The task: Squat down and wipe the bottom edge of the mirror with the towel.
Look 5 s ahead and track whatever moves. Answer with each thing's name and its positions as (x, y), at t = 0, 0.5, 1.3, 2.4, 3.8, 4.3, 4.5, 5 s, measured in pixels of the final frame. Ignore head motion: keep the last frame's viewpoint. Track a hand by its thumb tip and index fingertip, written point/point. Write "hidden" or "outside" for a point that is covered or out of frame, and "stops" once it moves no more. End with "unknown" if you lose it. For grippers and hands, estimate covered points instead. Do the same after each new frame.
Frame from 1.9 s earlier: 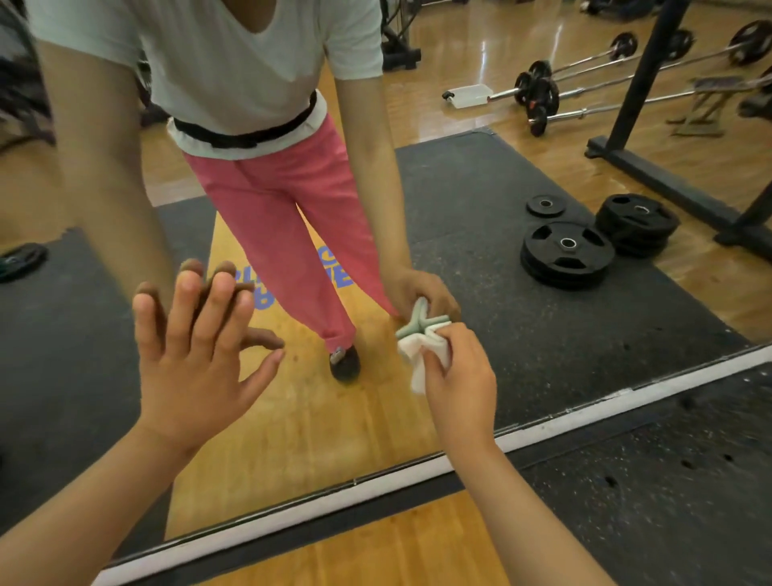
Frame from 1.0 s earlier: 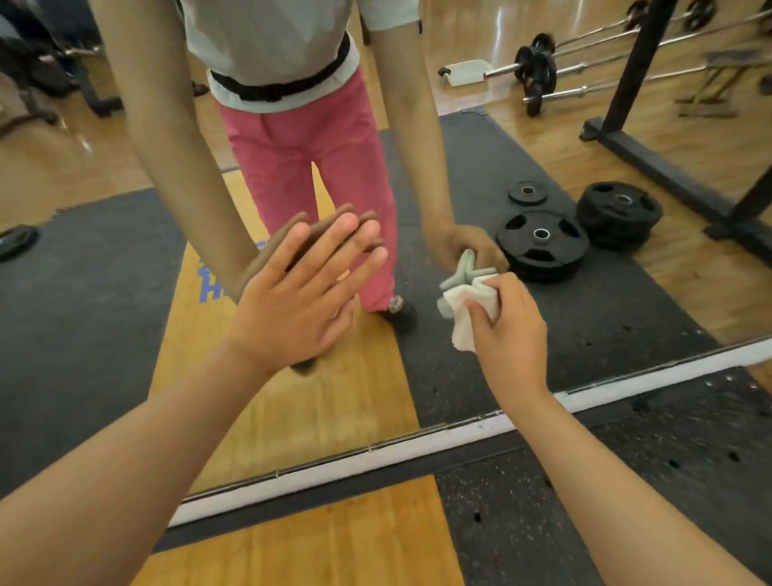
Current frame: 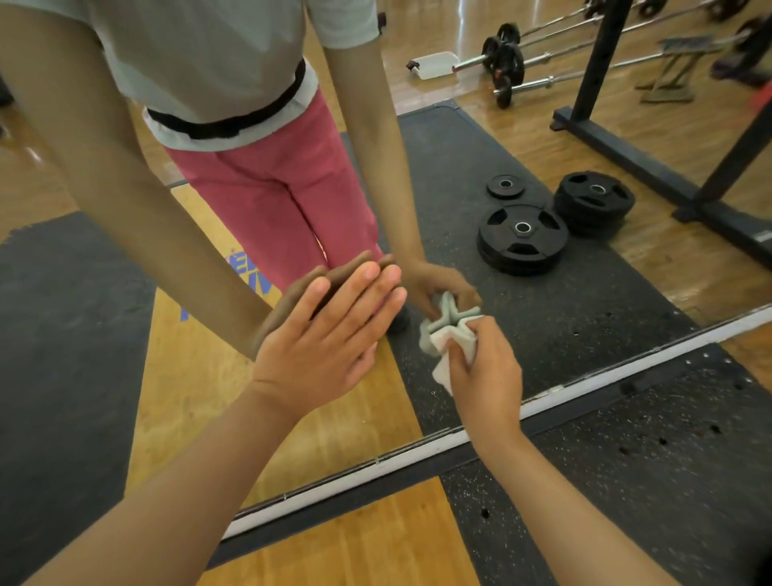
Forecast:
white folded towel: (454, 347) (528, 318) (675, 264) (632, 274) (722, 211) (702, 145) outside (689, 128)
left hand: (366, 325)/(397, 276) (363, 320)/(388, 271) (588, 242)/(655, 188) (632, 237)/(661, 188) (636, 244)/(673, 199) (630, 245)/(611, 202) (631, 246)/(613, 202) (623, 241)/(613, 203)
right hand: (451, 341)/(461, 336) (526, 313)/(537, 313) (673, 256)/(685, 253) (637, 267)/(651, 244) (729, 217)/(750, 189) (703, 157)/(727, 112) outside (697, 140)/(720, 85)

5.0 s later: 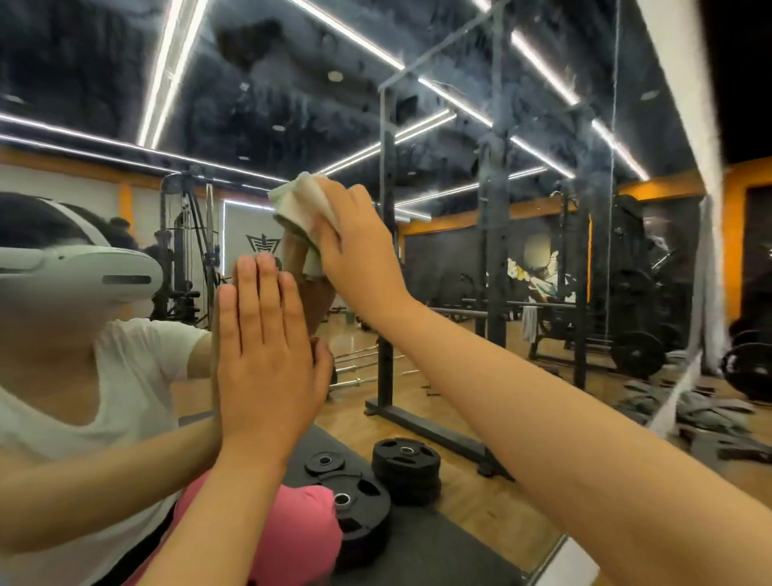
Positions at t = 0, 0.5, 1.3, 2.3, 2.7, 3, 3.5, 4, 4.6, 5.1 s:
white folded towel: (310, 210) (416, 281) (401, 345) (502, 321) (530, 316) (511, 270) (558, 218) (511, 222) (506, 323) (528, 333)
left hand: (314, 330)/(270, 261) (317, 329)/(275, 260) (312, 328)/(280, 262) (500, 315)/(496, 279) (490, 310)/(487, 273) (492, 314)/(486, 273) (492, 317)/(485, 273) (494, 316)/(486, 274) (502, 316)/(496, 271) (507, 314)/(502, 267)
right hand: (319, 218)/(311, 179) (420, 281)/(420, 266) (405, 348)/(404, 328) (503, 335)/(506, 304) (530, 329)/(536, 305) (518, 282)/(513, 262) (562, 227)/(567, 209) (513, 236)/(514, 215) (505, 341)/(511, 304) (530, 335)/(530, 324)

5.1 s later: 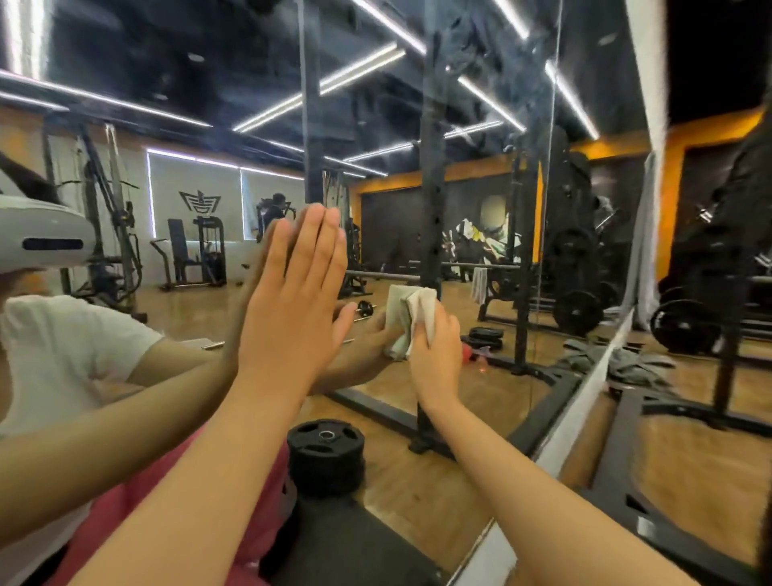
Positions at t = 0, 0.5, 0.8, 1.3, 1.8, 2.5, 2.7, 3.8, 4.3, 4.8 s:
white folded towel: (419, 314) (417, 317) (418, 315) (424, 312) (480, 298) (488, 293) (471, 278) (530, 241) (526, 240) (489, 257)
left hand: (357, 292)/(338, 209) (361, 295)/(339, 213) (354, 295)/(332, 218) (430, 296)/(418, 242) (419, 299)/(415, 249) (425, 291)/(415, 254) (456, 255)/(450, 221) (464, 250)/(461, 206) stops
right hand: (420, 317)/(423, 300) (418, 327)/(425, 295) (422, 333)/(432, 289) (423, 333)/(427, 291) (477, 310)/(474, 288) (487, 301)/(493, 277) (473, 290)/(475, 258) (533, 249)/(532, 237) (527, 248)/(528, 235) (491, 271)/(494, 240)

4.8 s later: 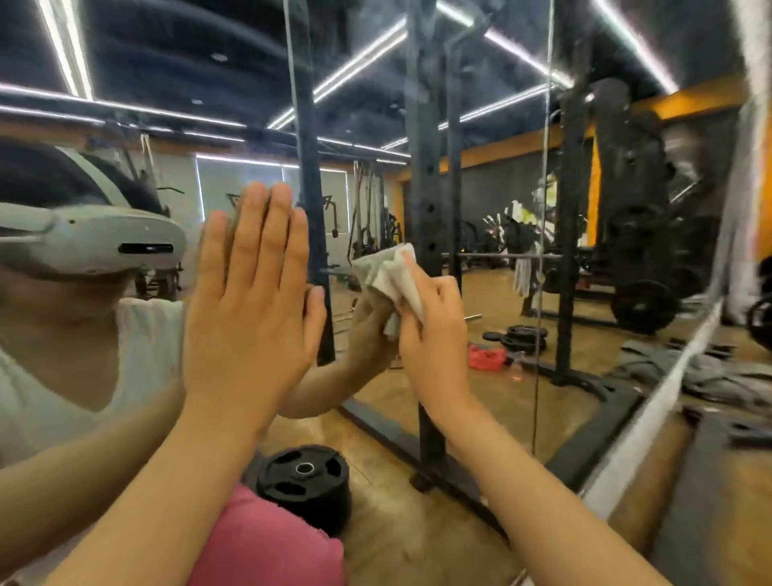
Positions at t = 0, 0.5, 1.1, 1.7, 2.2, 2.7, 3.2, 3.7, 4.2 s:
white folded towel: (399, 280) (364, 308) (379, 331) (502, 291) (531, 285) (515, 309) (523, 327) (530, 323) (471, 378)
left hand: (313, 274)/(287, 191) (315, 268)/(277, 180) (326, 275)/(286, 196) (459, 339)/(463, 289) (470, 346)/(468, 300) (472, 346)/(473, 299) (472, 345)/(473, 298) (446, 390)/(436, 341) (403, 455)/(394, 399)
right hand: (406, 304)/(406, 249) (363, 329)/(363, 277) (387, 348)/(381, 295) (504, 304)/(510, 264) (536, 294)/(538, 269) (521, 324)/(523, 296) (525, 336)/(525, 318) (532, 330)/(530, 314) (473, 392)/(477, 354)

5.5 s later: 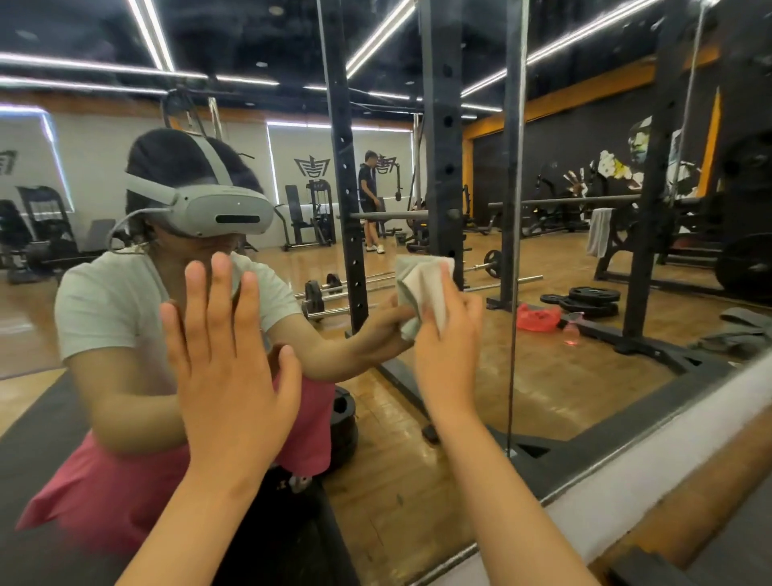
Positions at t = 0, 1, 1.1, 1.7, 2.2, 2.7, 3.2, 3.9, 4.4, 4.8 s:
white folded towel: (429, 289) (469, 298) (469, 298) (444, 241) (404, 197) (397, 303) (495, 313) (373, 353) (400, 375) (447, 342)
left hand: (276, 343)/(232, 264) (274, 346)/(234, 266) (272, 347)/(233, 267) (261, 353)/(239, 272) (258, 348)/(238, 272) (261, 341)/(233, 265) (264, 343)/(232, 267) stops
right hand: (428, 307)/(444, 256) (466, 305)/(477, 277) (467, 304)/(481, 278) (443, 251)/(453, 223) (412, 221)/(412, 172) (411, 329)/(403, 273) (497, 323)/(504, 292) (378, 374)/(379, 328) (390, 383)/(405, 360) (438, 347)/(449, 324)

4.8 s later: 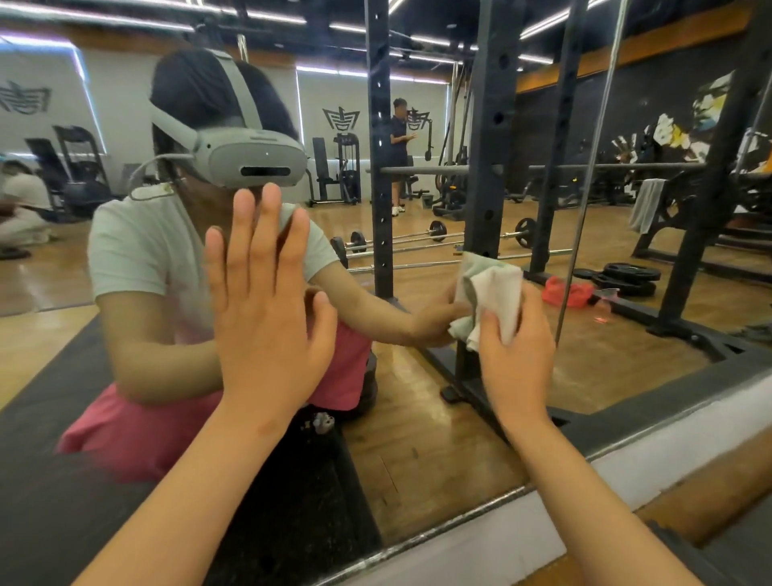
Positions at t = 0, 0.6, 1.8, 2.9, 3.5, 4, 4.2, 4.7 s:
white folded towel: (496, 298) (341, 308) (286, 330) outside outside (114, 418) (102, 414) outside
left hand: (308, 284)/(287, 196) (210, 326)/(171, 244) (313, 332)/(263, 298) outside outside (122, 445)/(113, 396) (88, 434)/(80, 386) outside
right hand: (486, 302)/(500, 279) (353, 336)/(348, 280) (334, 355)/(326, 321) (164, 385)/(154, 314) (161, 407)/(144, 347) (155, 402)/(149, 344) (160, 398)/(149, 344) outside

